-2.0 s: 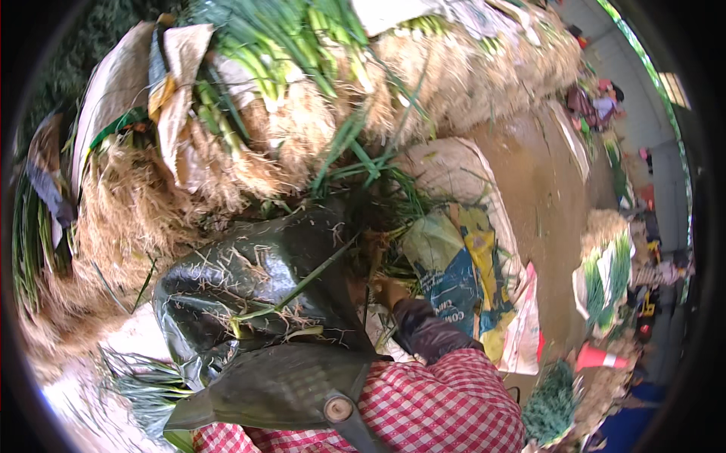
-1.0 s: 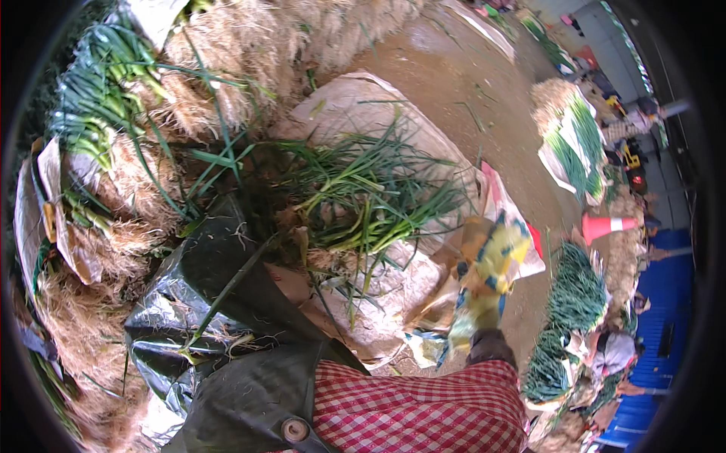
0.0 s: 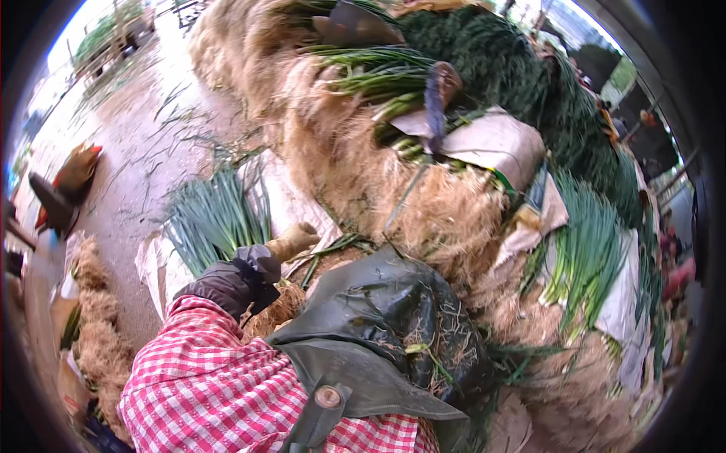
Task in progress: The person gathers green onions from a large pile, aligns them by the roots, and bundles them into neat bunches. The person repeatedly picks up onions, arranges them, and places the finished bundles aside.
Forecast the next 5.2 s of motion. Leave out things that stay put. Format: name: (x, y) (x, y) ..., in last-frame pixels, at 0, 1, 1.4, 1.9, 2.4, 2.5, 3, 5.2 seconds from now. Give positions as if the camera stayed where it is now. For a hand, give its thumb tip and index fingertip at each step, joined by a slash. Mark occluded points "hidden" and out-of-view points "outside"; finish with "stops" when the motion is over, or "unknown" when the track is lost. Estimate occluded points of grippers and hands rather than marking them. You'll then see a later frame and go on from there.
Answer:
yellow and blue sack: outside (137, 244) (117, 334) (195, 115) (237, 164) (240, 160) (268, 173) (268, 173)
bunch of green onions: hidden hidden hidden hidden hidden hidden (565, 257) (498, 286)
left hand: (317, 241)/(314, 238) (174, 303)/(167, 304) (163, 321)/(160, 325) (198, 134)/(184, 138) (240, 193)/(240, 191) (259, 170)/(261, 167) (519, 274)/(533, 278) (482, 303)/(477, 310)
right hand: (643, 379)/(656, 364) (506, 250)/(500, 239) (500, 246)/(495, 235) (535, 305)/(533, 296) (526, 369)/(529, 361) (524, 367)/(527, 360) (552, 285)/(555, 279) (500, 281)/(497, 271)

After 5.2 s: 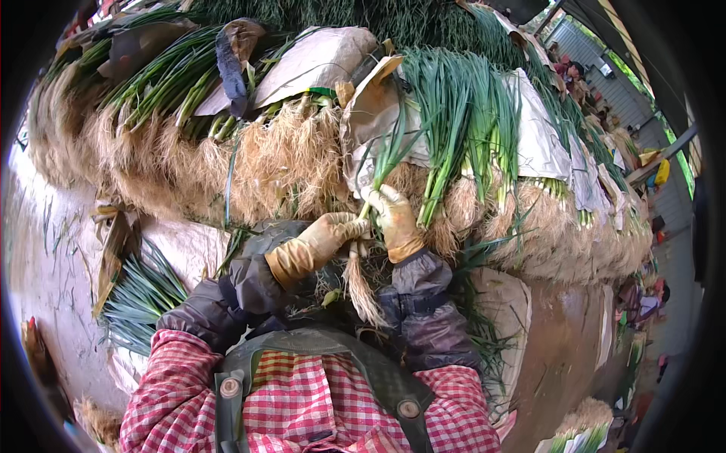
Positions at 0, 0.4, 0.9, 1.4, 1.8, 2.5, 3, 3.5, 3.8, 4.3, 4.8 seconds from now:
bunch of green onions: (372, 198) (413, 203) (368, 204) (382, 205) (369, 213) (377, 221) (324, 183) (368, 201) (366, 204) (357, 201) (361, 212)
left hand: (364, 225)/(366, 234) (362, 273)/(352, 266) (361, 261)/(367, 266) (323, 262)/(323, 268) (307, 249)/(303, 254) (318, 246)/(311, 242) (324, 209)/(323, 235) (360, 253)/(359, 242) (358, 243)/(357, 233) (343, 226)/(348, 216) (354, 256)/(355, 263)
right hand: (371, 192)/(365, 184) (421, 176)/(409, 178) (364, 237)/(357, 236) (520, 139)/(507, 139) (478, 181)/(472, 168) (364, 221)/(354, 208) (427, 219)/(428, 219) (386, 211)/(382, 211) (397, 229)/(390, 225) (430, 236)/(421, 238) (359, 238)/(350, 232)

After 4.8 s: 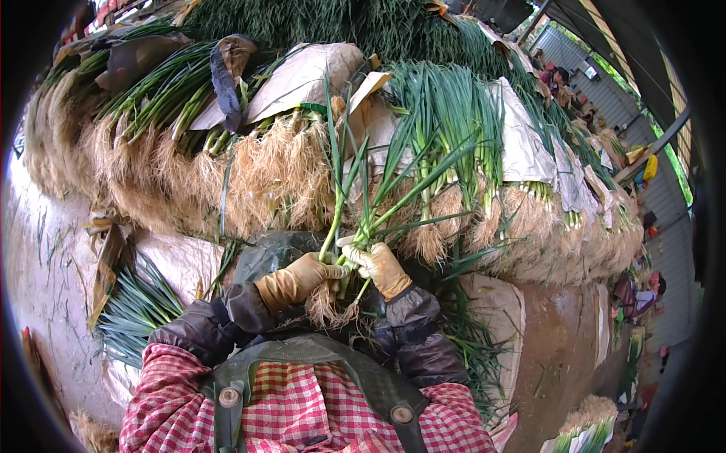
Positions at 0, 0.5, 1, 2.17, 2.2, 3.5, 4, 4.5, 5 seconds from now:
bunch of green onions: (352, 221) (317, 210) (326, 204) (321, 198) (321, 198) (315, 185) (317, 183) (340, 205) (350, 212)
left hand: (346, 264)/(347, 270) (301, 245)/(295, 269) (310, 233)/(313, 248) (322, 249)/(328, 249) (322, 247)/(329, 248) (306, 239)/(317, 234) (324, 236)/(330, 238) (342, 252)/(336, 253) (349, 266)/(343, 246)
right hand: (350, 246)/(341, 241) (465, 190)/(448, 184) (398, 267)/(395, 267) (368, 215)/(363, 204) (375, 214)/(370, 199) (362, 242)/(363, 244) (412, 190)/(414, 193) (358, 225)/(357, 222) (408, 217)/(419, 195)

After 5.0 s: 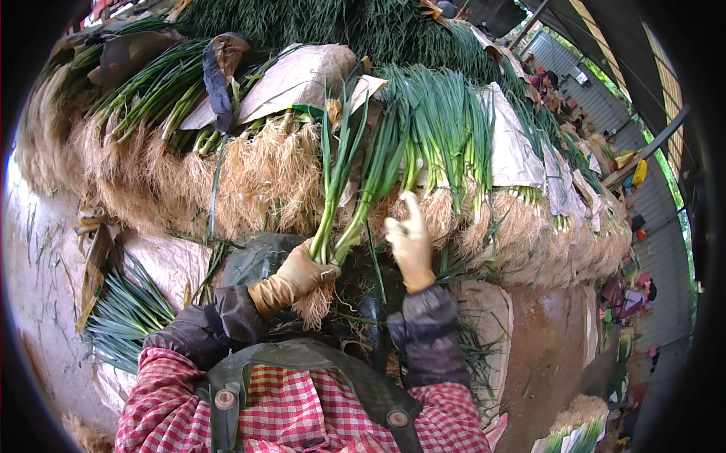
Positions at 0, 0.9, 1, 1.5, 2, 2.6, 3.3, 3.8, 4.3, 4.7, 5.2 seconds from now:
bunch of green onions: (340, 215) (326, 210) (325, 212) (320, 214) (321, 215) (334, 207) (330, 206) (346, 196) (336, 197) (331, 199) (329, 199)
left hand: (339, 269)/(333, 249) (321, 255)/(319, 243) (323, 254)/(320, 245) (317, 264)/(325, 259) (328, 252)/(329, 248) (337, 249)/(340, 256) (332, 250)/(332, 252) (338, 258)/(340, 258) (336, 262)/(340, 263) (335, 258)/(338, 257) (336, 258)/(341, 256)
right hand: (398, 220)/(409, 199) (367, 257)/(359, 261) (403, 237)/(394, 243) (367, 234)/(365, 231) (369, 247)/(360, 241) (408, 285)/(414, 277) (375, 304)/(370, 311) (397, 189)/(401, 193) (338, 243)/(341, 245) (386, 276)/(382, 276) (350, 237)/(342, 234)

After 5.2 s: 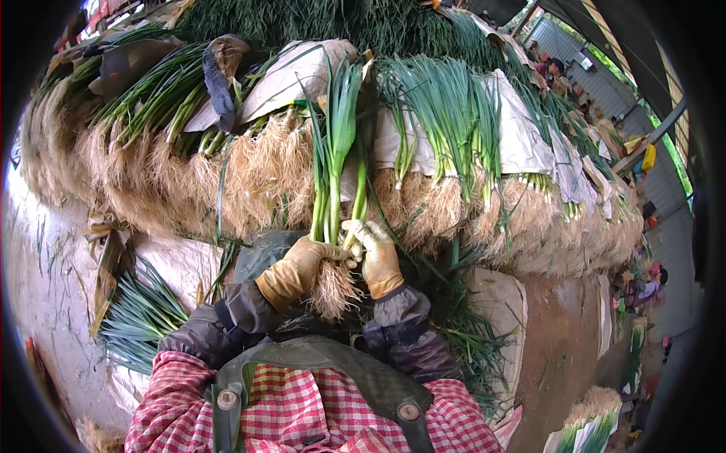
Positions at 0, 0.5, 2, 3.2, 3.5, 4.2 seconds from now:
bunch of green onions: (336, 193) (344, 174) (319, 162) (327, 170) (310, 165) (334, 196)
left hand: (345, 252)/(350, 249) (352, 231)/(349, 235) (326, 228)/(330, 220) (323, 239)/(330, 237) (323, 225)/(330, 223) (336, 255)/(337, 249)
right hand: (358, 230)/(350, 227) (349, 318)/(342, 314) (425, 264)/(427, 263) (411, 188)/(417, 184) (362, 218)/(366, 217) (360, 231)/(357, 232)

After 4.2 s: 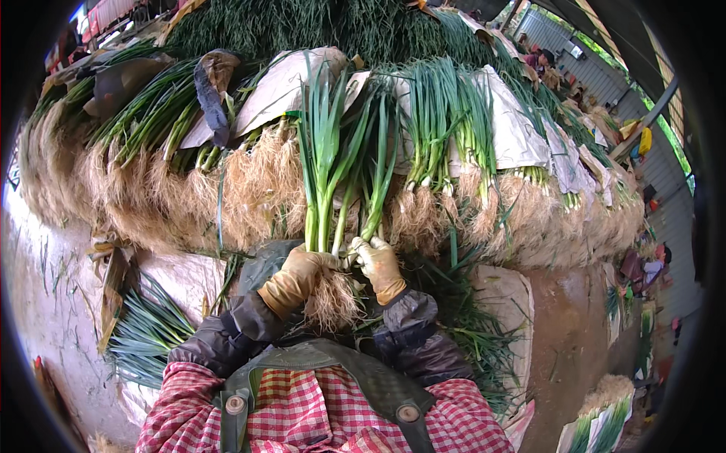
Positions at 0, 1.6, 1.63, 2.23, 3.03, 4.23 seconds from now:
left hand: (336, 262)/(337, 255) (326, 264)/(327, 266) (325, 265)/(326, 268) (328, 254)/(329, 257) (306, 272)/(318, 276) (318, 256)/(323, 261)
right hand: (359, 236)/(357, 238) (357, 207)/(361, 212) (363, 200)/(368, 206) (509, 231)/(495, 217) (387, 182)/(389, 180) (389, 241)/(374, 236)

